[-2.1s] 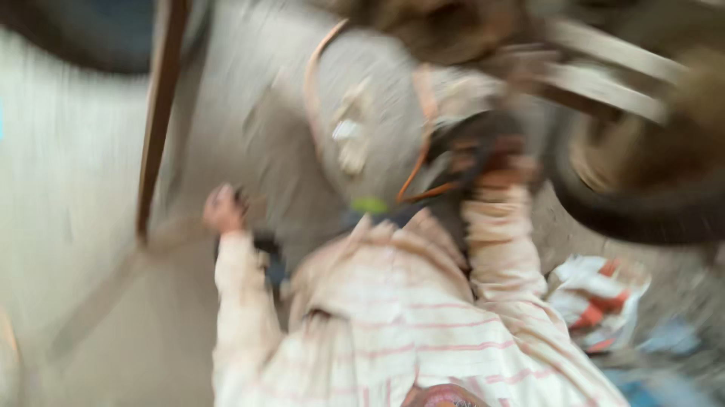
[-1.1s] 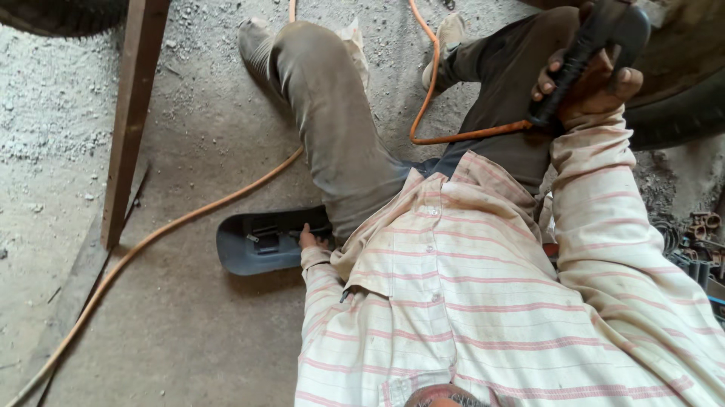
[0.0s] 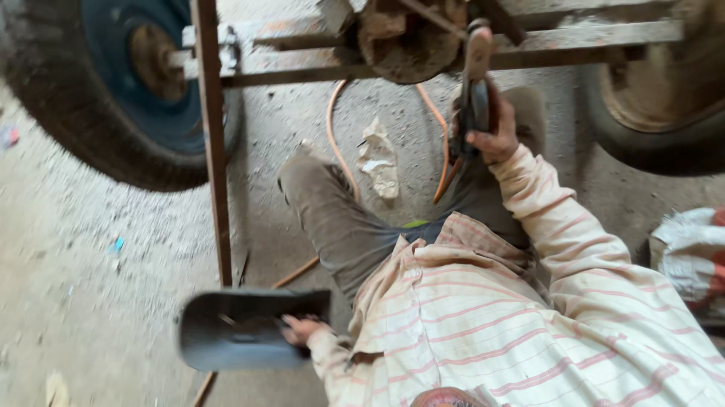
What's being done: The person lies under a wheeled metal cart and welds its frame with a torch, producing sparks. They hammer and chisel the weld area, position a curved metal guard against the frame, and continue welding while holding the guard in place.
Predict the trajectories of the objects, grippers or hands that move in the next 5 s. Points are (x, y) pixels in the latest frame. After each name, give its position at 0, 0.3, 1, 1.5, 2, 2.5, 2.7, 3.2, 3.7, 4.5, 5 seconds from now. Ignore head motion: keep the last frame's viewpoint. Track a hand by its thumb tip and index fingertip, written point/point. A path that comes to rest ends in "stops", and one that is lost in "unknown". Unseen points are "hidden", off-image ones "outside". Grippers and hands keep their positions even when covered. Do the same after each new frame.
black handheld welding shield: (254, 329) (128, 346) (167, 373) (223, 362) (174, 178) (191, 76) (225, 76) (235, 86) (250, 58) (369, 83) (343, 84)
welding electrode holder with orange cable: (476, 90) (464, 65) (445, 90) (435, 91) (436, 97) (408, 135) (396, 139) (400, 137) (400, 128) hidden hidden
left hand: (278, 312)/(281, 311) (215, 312)/(196, 307) (248, 336)/(239, 327) (293, 318)/(270, 327) (256, 208)/(223, 191) (266, 162)/(246, 150) (280, 151)/(270, 153) (294, 172)/(276, 162) (309, 159)/(288, 147) (374, 158)/(376, 158) (361, 167)/(353, 158)
right hand: (468, 136)/(474, 74) (446, 118)/(476, 49) (437, 136)/(453, 73) (429, 138)/(445, 73) (425, 144)/(448, 85) (385, 175)/(419, 124) (379, 177)/(407, 124) (383, 175)/(417, 124) (384, 169)/(419, 114) (385, 156)/(425, 105) (385, 159)/(424, 107)

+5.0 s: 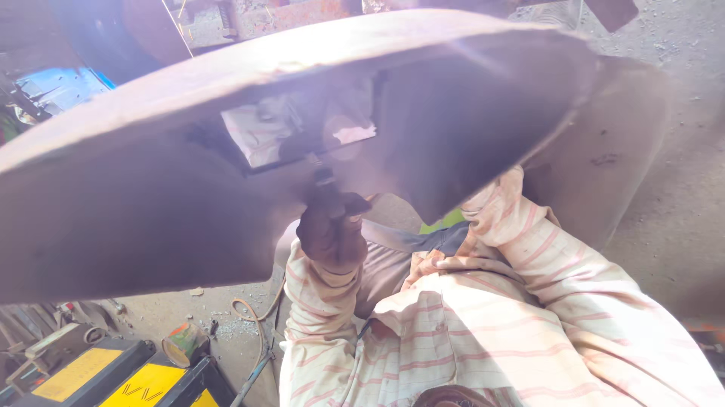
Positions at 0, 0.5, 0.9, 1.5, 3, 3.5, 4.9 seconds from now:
black handheld welding shield: (300, 147) (124, 210) (134, 192) (170, 151) (307, 174) (304, 182) (304, 188)
welding electrode holder with orange cable: hidden (421, 108) (419, 105) (413, 107) (408, 54) (409, 56) (412, 61)
left hand: (349, 208)/(340, 199) (252, 222)/(223, 198) (256, 222)/(227, 184) (308, 217)/(298, 190) (356, 217)/(358, 213) (355, 222)/(355, 220) (364, 228)/(362, 224)
right hand: (400, 157)/(453, 88) (395, 162)/(450, 93) (392, 161)/(445, 91) (389, 163)/(440, 92) (418, 151)/(486, 100) (420, 152)/(489, 104) (427, 154)/(495, 111)

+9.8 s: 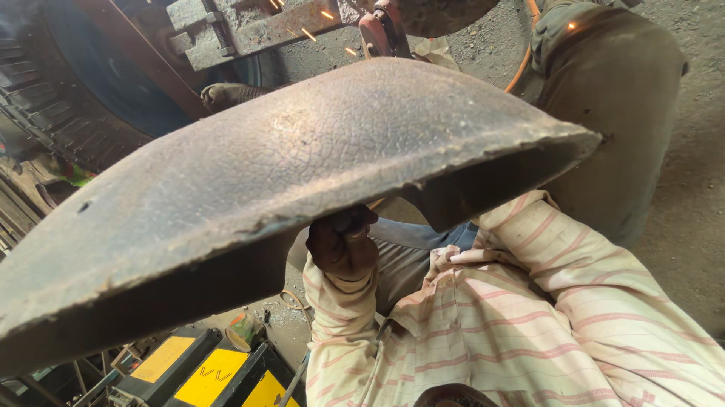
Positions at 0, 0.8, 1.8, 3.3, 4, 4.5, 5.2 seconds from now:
black handheld welding shield: (294, 190) (214, 198) (143, 199) (356, 129) (352, 130) (345, 132) (341, 135)
welding electrode holder with orange cable: (384, 34) (439, 105) (430, 82) (397, 6) (393, 8) (391, 4) (389, 4)
left hand: (350, 221)/(353, 218) (338, 238)/(339, 219) (245, 224)/(216, 187) (354, 199)/(361, 198) stops
right hand: (426, 131)/(487, 75) (421, 156)/(462, 89) (408, 136)/(453, 62) (427, 140)/(452, 70) (423, 123)/(439, 55) (444, 136)/(450, 79) (449, 130)/(444, 84)

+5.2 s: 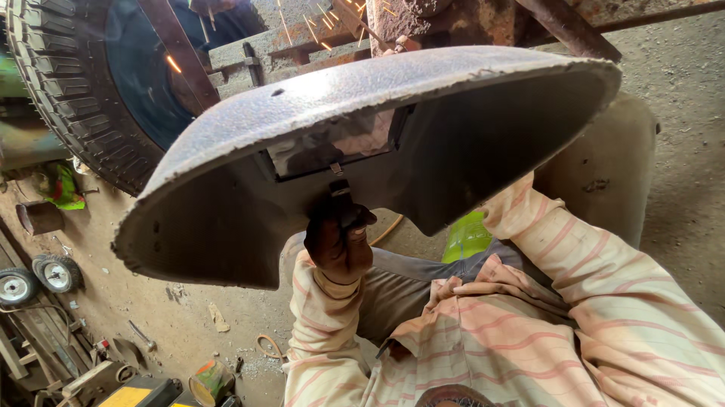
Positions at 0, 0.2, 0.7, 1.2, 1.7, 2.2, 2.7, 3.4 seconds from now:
black handheld welding shield: (351, 149) (348, 149) (349, 149) (302, 140) (142, 221) (152, 204) (162, 195) (382, 124)
welding electrode holder with orange cable: (404, 44) (405, 44) (408, 44) (430, 81) (451, 115) (447, 74) (434, 68) hidden
left hand: (357, 215)/(363, 213) (357, 215)/(362, 211) (360, 217)/(367, 214) (350, 223)/(353, 209) (246, 248)/(228, 217) (243, 240)/(224, 206) (253, 232)/(239, 204) (351, 216)/(355, 206)
right hand: (452, 161)/(448, 118) (453, 157)/(453, 113) (451, 155)/(457, 108) (426, 149)/(453, 92) (442, 160)/(475, 89) (437, 132)/(470, 58) (426, 126)/(456, 51) (449, 103)/(448, 58)

